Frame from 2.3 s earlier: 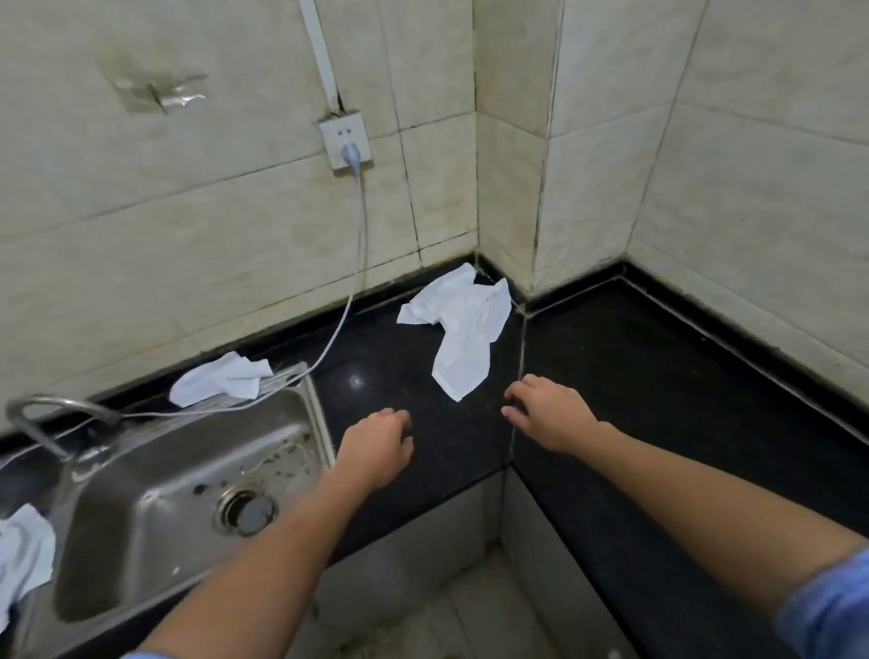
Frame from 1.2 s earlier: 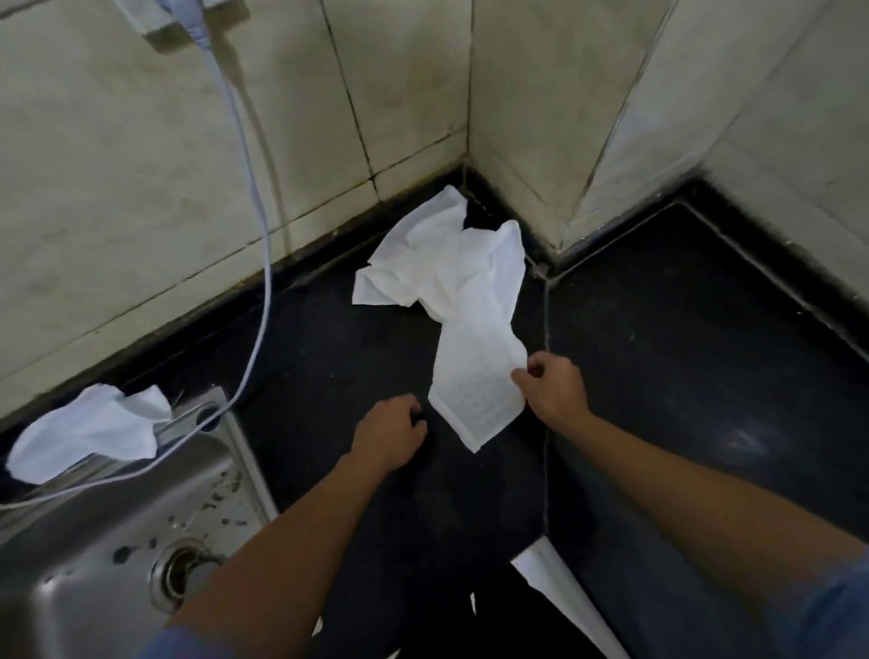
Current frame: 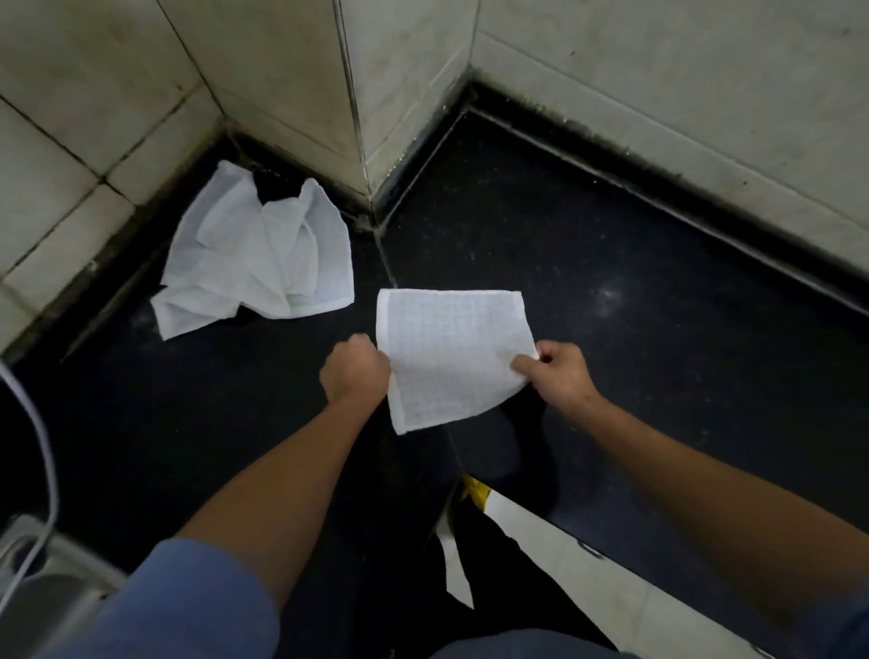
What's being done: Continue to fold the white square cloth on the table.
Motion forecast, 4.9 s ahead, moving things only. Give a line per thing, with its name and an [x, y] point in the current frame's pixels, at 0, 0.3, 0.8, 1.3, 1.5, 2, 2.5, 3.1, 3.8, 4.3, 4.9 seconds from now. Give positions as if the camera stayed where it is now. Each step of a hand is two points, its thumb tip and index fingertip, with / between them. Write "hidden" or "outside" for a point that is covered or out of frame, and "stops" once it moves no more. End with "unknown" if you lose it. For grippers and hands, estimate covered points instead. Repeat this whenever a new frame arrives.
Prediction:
white square cloth: [452, 353] [462, 360] [480, 386] [481, 395] [484, 381] [474, 359] [475, 354] [476, 360] [479, 352] [432, 357] [436, 357]
left hand: [375, 354]/[369, 361] [416, 409]/[390, 418] [405, 433]/[395, 422] [400, 464]/[404, 453] [410, 415]/[412, 410] [401, 334]/[396, 334] [408, 370]/[390, 378] [416, 383]/[422, 352] [419, 387]/[420, 342] [377, 385]/[365, 358] [401, 383]/[401, 365]
right hand: [515, 362]/[531, 371] [520, 394]/[538, 370] [551, 434]/[551, 432] [549, 443]/[554, 439] [557, 404]/[562, 411] [535, 333]/[540, 340] [533, 371]/[552, 381] [526, 362]/[545, 349] [537, 347]/[545, 352] [434, 348]/[442, 340] [462, 336]/[458, 324]

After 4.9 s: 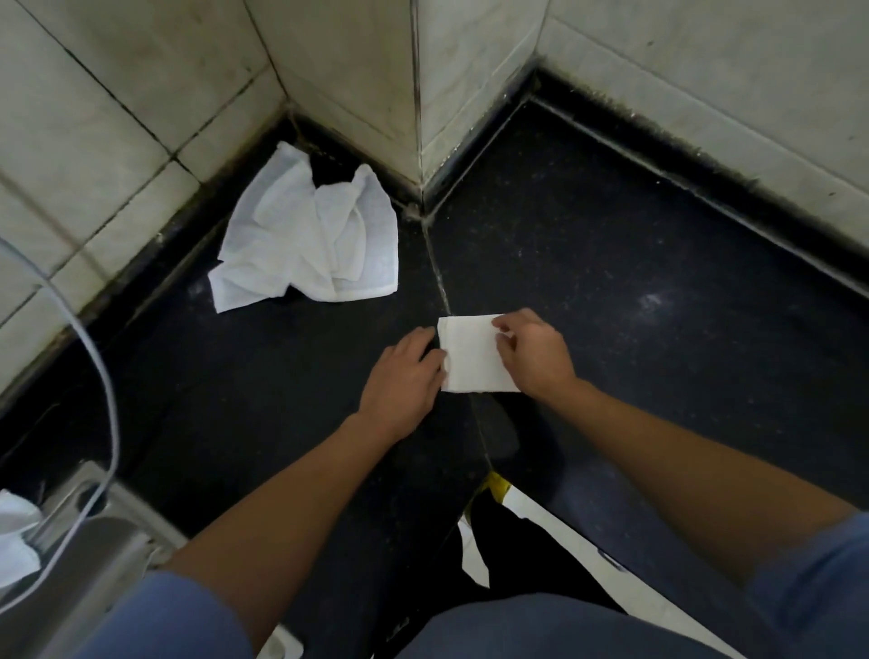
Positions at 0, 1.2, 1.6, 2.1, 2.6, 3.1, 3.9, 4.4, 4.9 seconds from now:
white square cloth: [475, 353] [475, 362] [518, 398] outside outside outside hidden hidden outside
left hand: [438, 376]/[438, 357] [386, 495]/[388, 475] [392, 451]/[400, 437] [657, 503]/[657, 498] outside outside outside outside outside
right hand: [502, 334]/[499, 321] [472, 344]/[476, 322] [506, 382]/[514, 375] outside outside outside unknown

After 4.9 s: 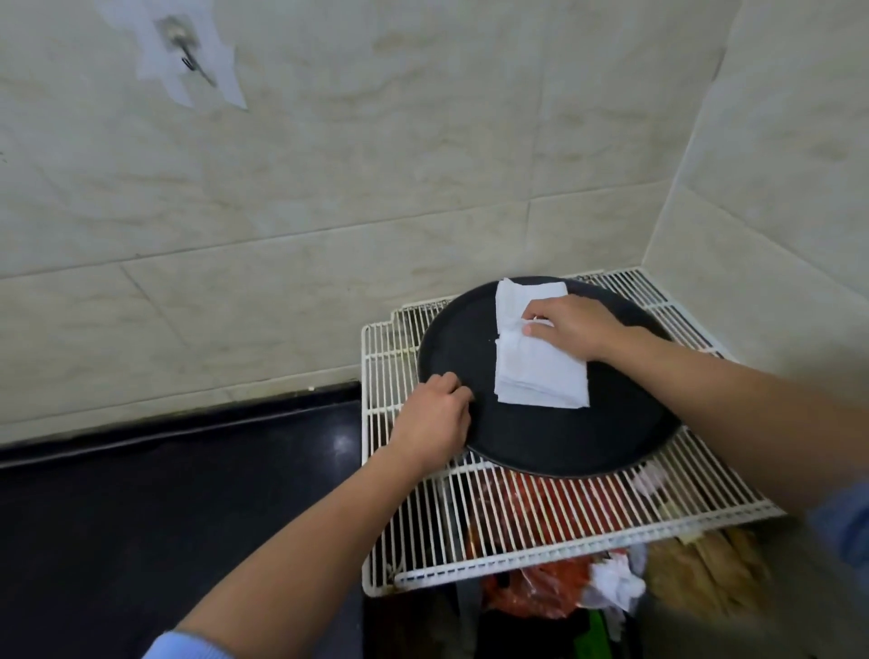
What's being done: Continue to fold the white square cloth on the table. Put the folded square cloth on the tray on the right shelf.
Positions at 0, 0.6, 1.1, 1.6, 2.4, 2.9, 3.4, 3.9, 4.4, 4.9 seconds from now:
left hand: [467, 404]/[470, 400] [464, 405]/[466, 404] [390, 428]/[394, 420] outside outside unknown
right hand: [525, 325]/[524, 321] [512, 363]/[513, 332] [471, 353]/[477, 336] outside outside outside outside outside outside outside

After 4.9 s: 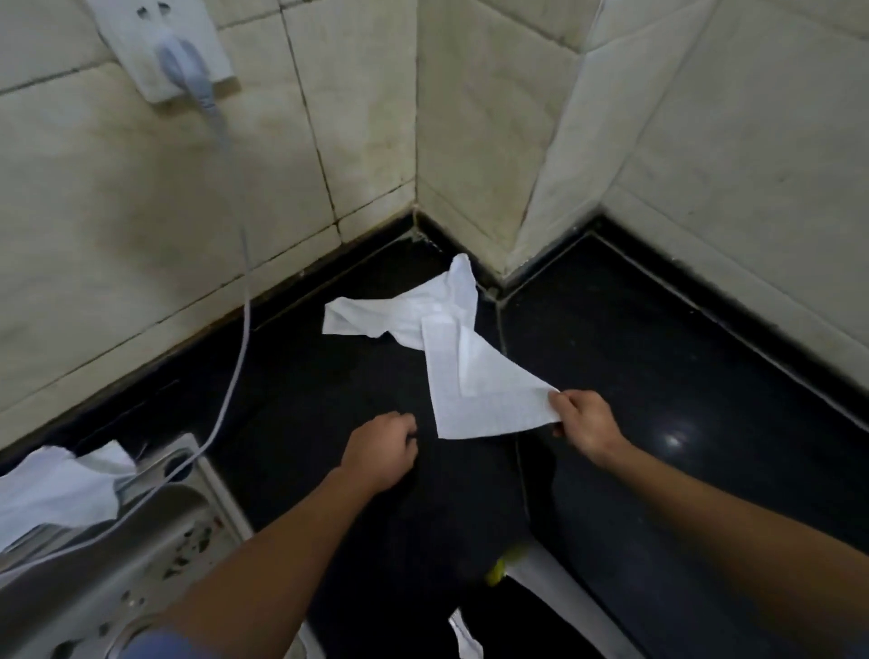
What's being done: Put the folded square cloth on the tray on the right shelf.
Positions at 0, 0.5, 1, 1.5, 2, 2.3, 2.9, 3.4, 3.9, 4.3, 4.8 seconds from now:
white square cloth: [475, 385] [518, 425] [510, 421] [533, 411] [530, 410] [527, 421] [536, 445] [531, 422] stops
left hand: [413, 436]/[411, 436] [482, 463]/[484, 455] [480, 484]/[478, 468] [486, 473]/[485, 459] [498, 470]/[501, 463] [520, 490]/[502, 471] [502, 510]/[497, 505] [474, 396]/[479, 392] [474, 377]/[476, 377] [483, 416]/[469, 423] [474, 430]/[466, 434]
right hand: [555, 394]/[557, 424] [595, 441]/[603, 439] [533, 414]/[537, 418] [582, 376]/[576, 371] [592, 476]/[582, 462] [599, 488]/[601, 482] [610, 500]/[609, 501] [595, 407]/[604, 421] [586, 395]/[596, 400] [594, 433]/[607, 441] [603, 437]/[610, 439]

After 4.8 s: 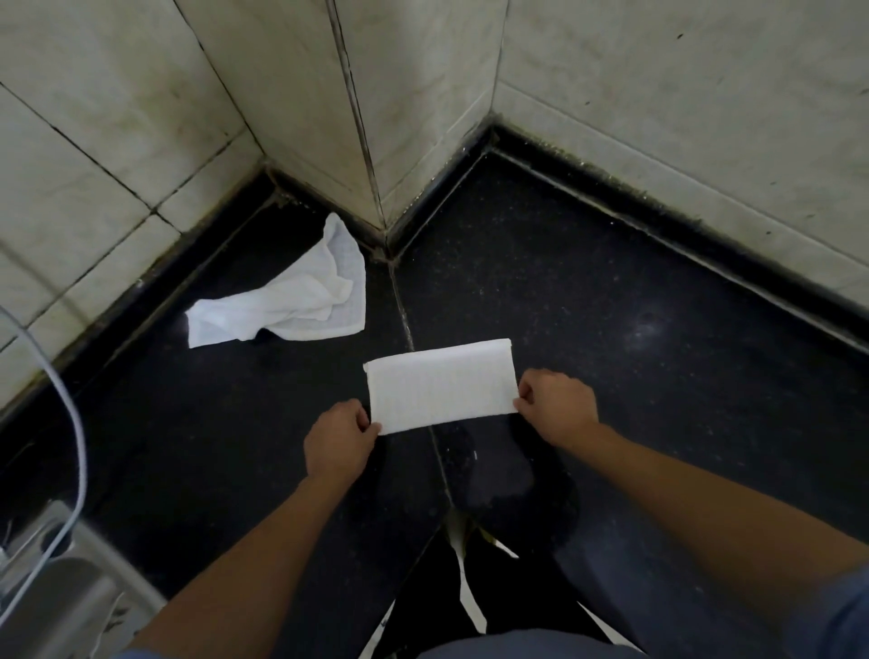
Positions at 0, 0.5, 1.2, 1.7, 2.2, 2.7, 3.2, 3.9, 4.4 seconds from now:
white square cloth: [443, 386] [442, 386] [443, 387] [442, 386] [394, 396] [397, 396] [403, 392] [405, 396] [441, 399]
left hand: [376, 421]/[366, 429] [392, 429]/[395, 431] [382, 414]/[386, 379] [383, 415]/[385, 380] [309, 444]/[309, 423] [321, 435]/[323, 422] [370, 451]/[376, 443] [320, 499]/[329, 470] [322, 438]/[333, 424]
right hand: [519, 395]/[527, 395] [503, 409]/[503, 411] [497, 371]/[509, 378] [495, 359]/[500, 362] [379, 387]/[388, 391] [391, 372]/[391, 377] [431, 409]/[425, 406] [398, 374]/[400, 354] [431, 393]/[436, 382]

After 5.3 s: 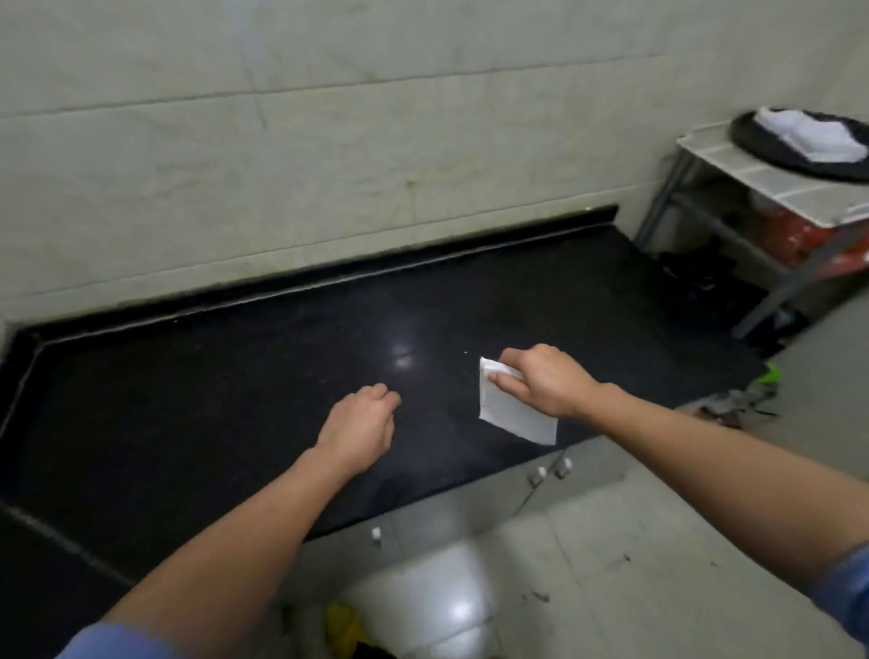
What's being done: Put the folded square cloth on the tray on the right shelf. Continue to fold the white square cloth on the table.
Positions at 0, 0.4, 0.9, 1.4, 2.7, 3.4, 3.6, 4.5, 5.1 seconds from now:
white square cloth: [515, 406] [697, 384] outside outside [832, 95] [799, 117] [794, 122] hidden hidden
left hand: [384, 420]/[390, 411] [559, 351]/[564, 345] [731, 258]/[733, 258] [845, 201]/[845, 200] [791, 147]/[779, 142] [790, 148]/[775, 149] [788, 149]/[774, 149] [718, 251]/[697, 248] [626, 578]/[589, 576]
right hand: [492, 373]/[514, 378] [686, 347]/[698, 359] outside outside [836, 75]/[827, 78] [790, 106]/[777, 92] [783, 123]/[765, 114] [718, 177]/[695, 172] [569, 392]/[530, 376]

